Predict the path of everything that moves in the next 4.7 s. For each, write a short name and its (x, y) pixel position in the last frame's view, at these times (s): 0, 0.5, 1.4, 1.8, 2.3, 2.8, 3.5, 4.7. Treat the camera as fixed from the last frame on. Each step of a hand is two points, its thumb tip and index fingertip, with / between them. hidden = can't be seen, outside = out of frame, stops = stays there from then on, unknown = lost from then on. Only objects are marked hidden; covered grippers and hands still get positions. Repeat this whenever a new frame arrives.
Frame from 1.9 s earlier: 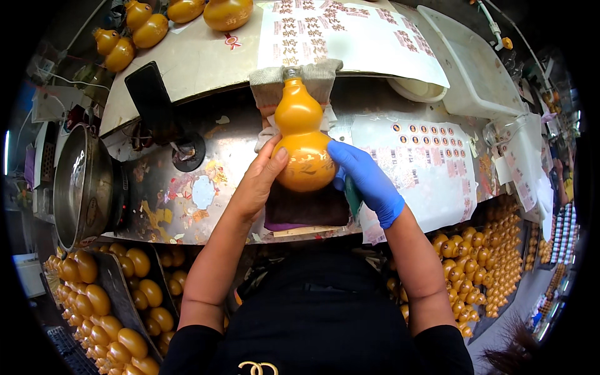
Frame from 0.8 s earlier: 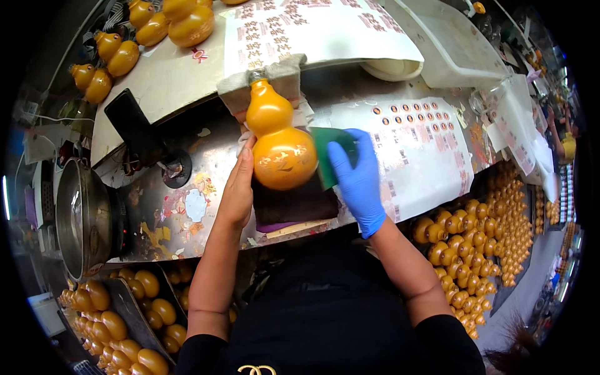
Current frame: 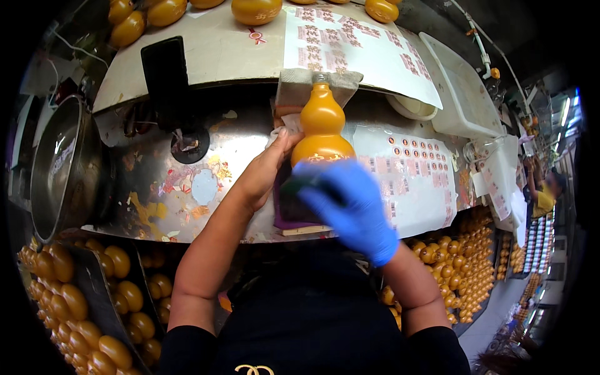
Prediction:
green squeegee card: (307, 189) (345, 139) (352, 158) (344, 148) (324, 196) (402, 173) (407, 157) (371, 160)
left hand: (282, 130)/(309, 137) (285, 137)/(302, 129) (287, 142)/(292, 130) (288, 143)/(293, 130) (270, 147)/(281, 130) (257, 148)/(269, 131) (252, 149)/(263, 132) (310, 112)/(303, 98)
right hand: (306, 195)/(306, 176) (342, 134)/(344, 122) (351, 162)/(363, 138) (344, 155)/(339, 134) (338, 210)/(329, 198) (403, 139)/(400, 136) (391, 135)/(390, 131) (336, 109)/(337, 114)

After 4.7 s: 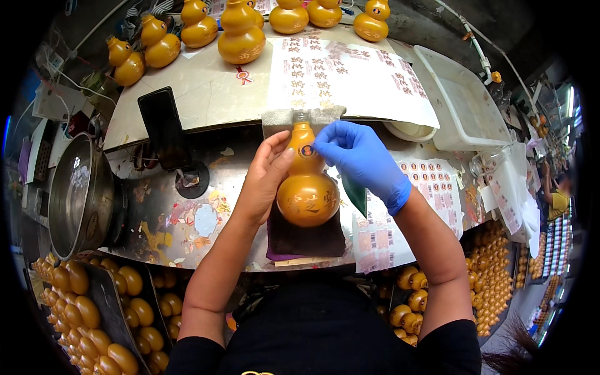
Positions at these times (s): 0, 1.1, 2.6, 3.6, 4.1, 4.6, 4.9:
green squeegee card: (355, 195) (353, 198) (341, 128) (341, 186) (342, 179) (337, 192) (339, 190)
left hand: (292, 152)/(289, 136) (299, 151)/(293, 139) (299, 151)/(295, 141) (294, 148)/(300, 142) (308, 164)/(304, 144) (299, 144)/(301, 148) (293, 144)/(301, 144)
right hand: (317, 147)/(320, 150) (312, 151)/(313, 158) (360, 112)/(346, 113) (299, 147)/(312, 164) (302, 144)/(308, 165) (308, 144)/(315, 161) (313, 146)/(314, 158)

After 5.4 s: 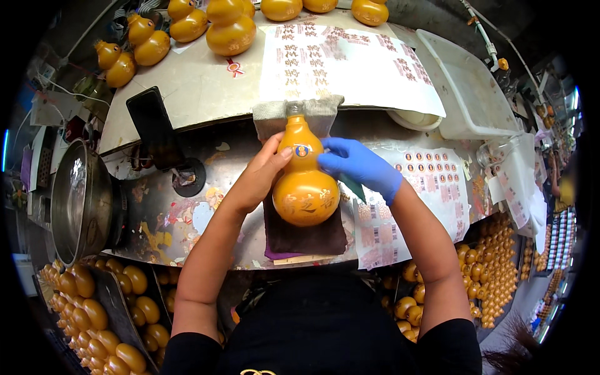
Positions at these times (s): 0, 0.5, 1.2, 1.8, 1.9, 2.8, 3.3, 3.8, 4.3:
yellow gourd-shaped bottle with lettering: (304, 174) (306, 174) (306, 178) (304, 177) (302, 178) (166, 30) (155, 44) stops
green squeegee card: (352, 187) (323, 114) (317, 134) (329, 133) (312, 137) (394, 182) (398, 179) (396, 199) (403, 222)
plain yellow gourd-shaped bottle: (77, 280) (77, 280) (77, 280) (77, 280) (77, 280) (77, 280) (77, 280) (77, 280) (57, 304)
left hand: (288, 144)/(297, 135) (313, 159)/(299, 136) (291, 137)/(303, 136) (279, 137)/(302, 134) (271, 134)/(302, 139) outside/(151, 7) (113, 47)/(106, 37) (56, 267)/(52, 273) unknown
right hand: (319, 149)/(315, 159) (320, 102)/(313, 99) (320, 133)/(327, 122) (336, 127)/(325, 112) (317, 133)/(308, 121) (403, 180)/(400, 166) (428, 169)/(399, 168) (385, 168)/(375, 148) (395, 187)/(387, 184)

